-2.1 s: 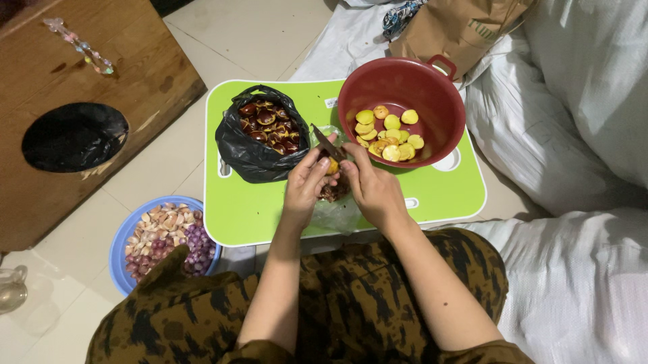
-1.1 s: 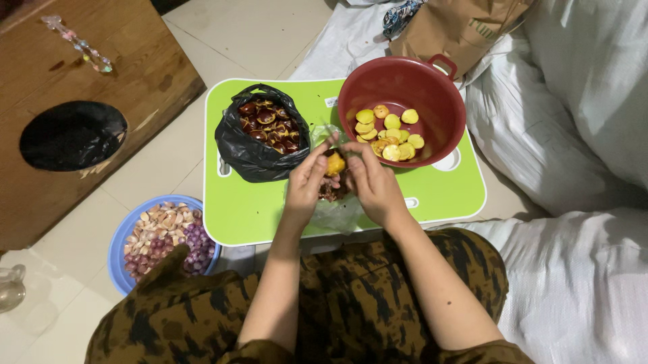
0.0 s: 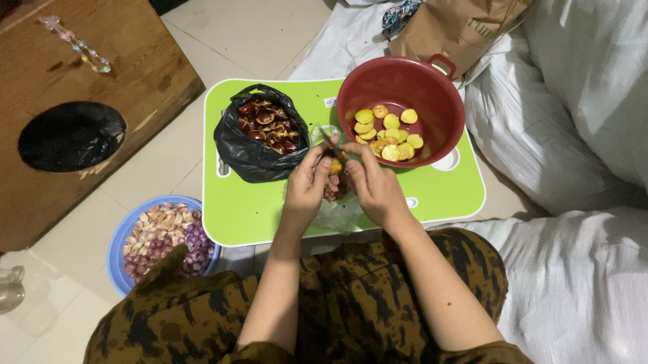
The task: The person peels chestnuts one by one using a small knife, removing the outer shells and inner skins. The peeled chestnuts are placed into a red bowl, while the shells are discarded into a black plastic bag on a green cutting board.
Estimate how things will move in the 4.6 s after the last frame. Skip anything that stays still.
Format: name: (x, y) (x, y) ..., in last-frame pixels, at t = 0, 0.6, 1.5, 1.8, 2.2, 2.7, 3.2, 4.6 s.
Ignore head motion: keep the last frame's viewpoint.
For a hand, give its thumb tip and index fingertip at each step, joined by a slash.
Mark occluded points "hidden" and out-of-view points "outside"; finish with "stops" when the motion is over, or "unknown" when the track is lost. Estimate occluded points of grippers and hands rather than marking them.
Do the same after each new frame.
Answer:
small dark-bladed knife: (335, 150) (323, 152) (356, 145) (351, 142) (325, 155) (327, 149) (347, 145) (327, 154)
partly peeled chestnut: (333, 163) (332, 164) (342, 155) (336, 150) (328, 145) (322, 152) (330, 153) (332, 155)
left hand: (329, 161)/(335, 142) (328, 159)/(336, 143) (330, 165)/(338, 137) (329, 164)/(331, 131) (326, 159)/(322, 131) (325, 160)/(317, 133) (330, 165)/(326, 137) (329, 167)/(330, 141)
right hand: (353, 163)/(350, 150) (341, 165)/(345, 144) (366, 146)/(355, 143) (363, 149)/(355, 136) (343, 169)/(344, 136) (340, 166)/(337, 140) (358, 155)/(351, 133) (345, 166)/(349, 142)

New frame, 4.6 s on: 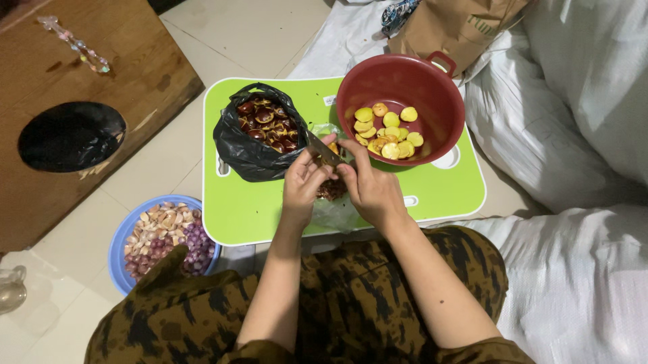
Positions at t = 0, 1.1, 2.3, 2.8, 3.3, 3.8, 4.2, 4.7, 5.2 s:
small dark-bladed knife: (325, 153) (328, 150) (329, 154) (336, 143) (328, 154) (336, 146) (330, 150) (334, 150) (344, 144)
partly peeled chestnut: (330, 154) (333, 159) (333, 161) (337, 167) (333, 155) (335, 164) (332, 163) (335, 159) (338, 160)
left hand: (328, 166)/(329, 139) (330, 172)/(337, 142) (329, 168)/(333, 139) (331, 175)/(340, 150) (331, 169)/(330, 137) (343, 173)/(342, 144) stops
right hand: (343, 165)/(347, 141) (346, 166)/(353, 146) (346, 167)/(353, 147) (350, 155)/(355, 148) (346, 167)/(350, 145) (349, 161)/(356, 145) (347, 164)/(353, 148) (352, 163)/(353, 149) (357, 152)/(352, 151)

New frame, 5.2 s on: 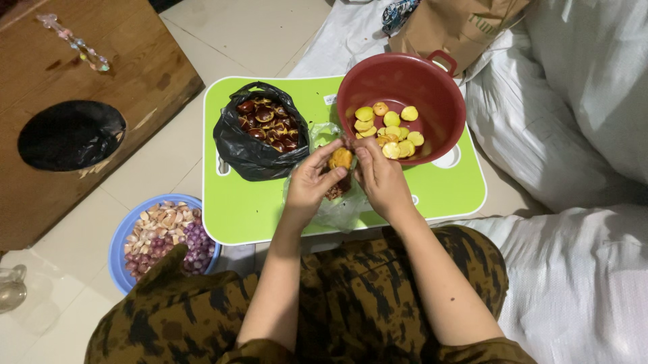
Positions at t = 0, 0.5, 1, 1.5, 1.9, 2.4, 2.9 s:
small dark-bladed knife: (347, 143) (342, 147) (320, 158) (329, 151) (336, 153) (321, 154) (341, 151)
partly peeled chestnut: (341, 159) (332, 155) (325, 152) (325, 155) (331, 156) (328, 152) (334, 157)
left hand: (345, 170)/(342, 140) (324, 160)/(331, 144) (317, 157)/(316, 144) (317, 155)/(319, 142) (322, 156)/(324, 141) (323, 159)/(327, 141) (328, 157)/(331, 141)
right hand: (360, 150)/(355, 150) (356, 157)/(347, 147) (337, 172)/(335, 144) (345, 161)/(334, 146) (350, 163)/(342, 140) (341, 167)/(340, 142) (352, 159)/(345, 142)

